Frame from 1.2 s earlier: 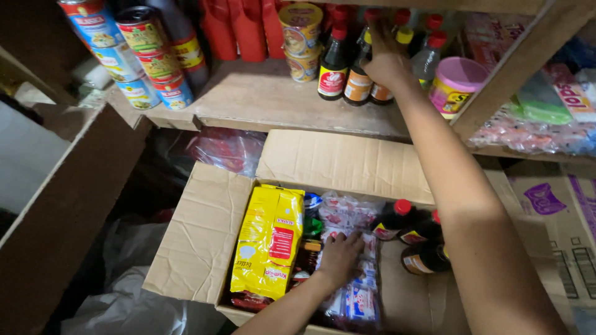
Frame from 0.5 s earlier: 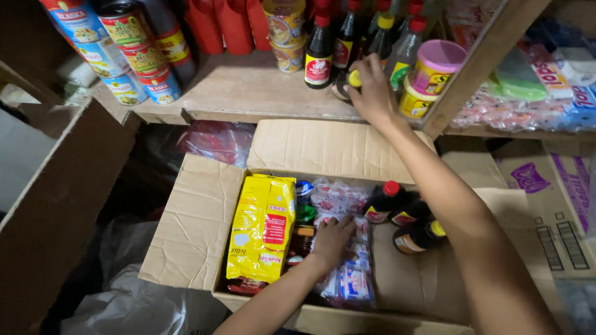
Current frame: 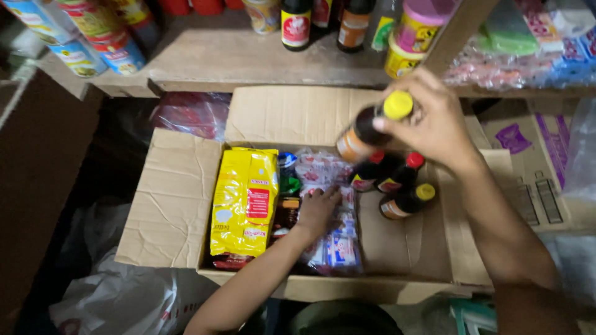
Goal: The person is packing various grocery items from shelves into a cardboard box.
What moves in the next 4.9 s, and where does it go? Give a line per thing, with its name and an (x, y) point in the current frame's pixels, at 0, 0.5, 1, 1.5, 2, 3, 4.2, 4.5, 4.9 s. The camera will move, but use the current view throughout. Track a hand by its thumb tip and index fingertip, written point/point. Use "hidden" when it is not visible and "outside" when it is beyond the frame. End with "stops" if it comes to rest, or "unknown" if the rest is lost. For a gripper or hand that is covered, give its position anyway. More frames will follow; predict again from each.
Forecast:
dark sauce bottle with yellow cap and orange label: (371, 128) (378, 199) stops
dark sauce bottle with red cap and red-yellow label: (296, 20) (296, 20) (296, 20) (296, 20) (296, 20) (296, 20) (319, 57) (376, 158) (416, 225)
left hand: (339, 227)/(338, 194) (339, 228)/(338, 197) (339, 228)/(337, 192) (339, 226)/(335, 191) (337, 225)/(335, 189) (333, 248)/(341, 197) stops
right hand: (378, 123)/(389, 98) (384, 202)/(381, 182) (382, 202)/(380, 185) (361, 238)/(367, 228) (352, 265)/(352, 249) (314, 99)/(313, 87) (330, 52)/(333, 25) (398, 148)/(397, 127) (428, 234)/(427, 212)

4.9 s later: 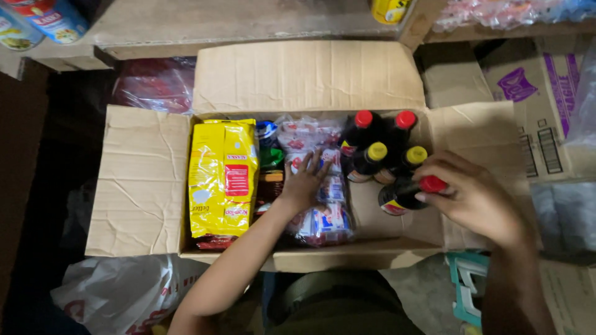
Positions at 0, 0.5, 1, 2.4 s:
right hand: (420, 201)/(419, 179) (411, 204)/(408, 187) (412, 204)/(412, 187) outside

